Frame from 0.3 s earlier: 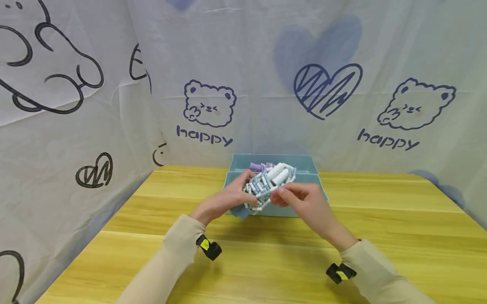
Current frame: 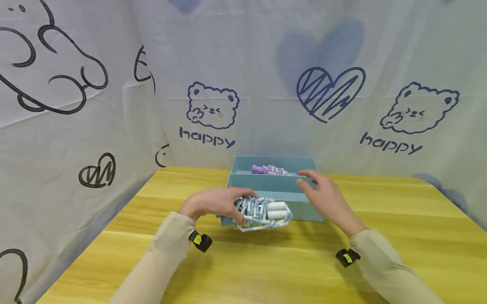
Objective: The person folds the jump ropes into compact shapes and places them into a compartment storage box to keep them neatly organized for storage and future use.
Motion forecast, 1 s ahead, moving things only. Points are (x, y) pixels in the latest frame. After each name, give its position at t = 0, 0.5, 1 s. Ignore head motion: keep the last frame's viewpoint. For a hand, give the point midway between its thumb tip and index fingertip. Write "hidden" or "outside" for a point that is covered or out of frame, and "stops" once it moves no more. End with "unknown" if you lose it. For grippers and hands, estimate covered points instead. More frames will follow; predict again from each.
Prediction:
blue and white beaded jump rope: (259, 213) (262, 225) hidden

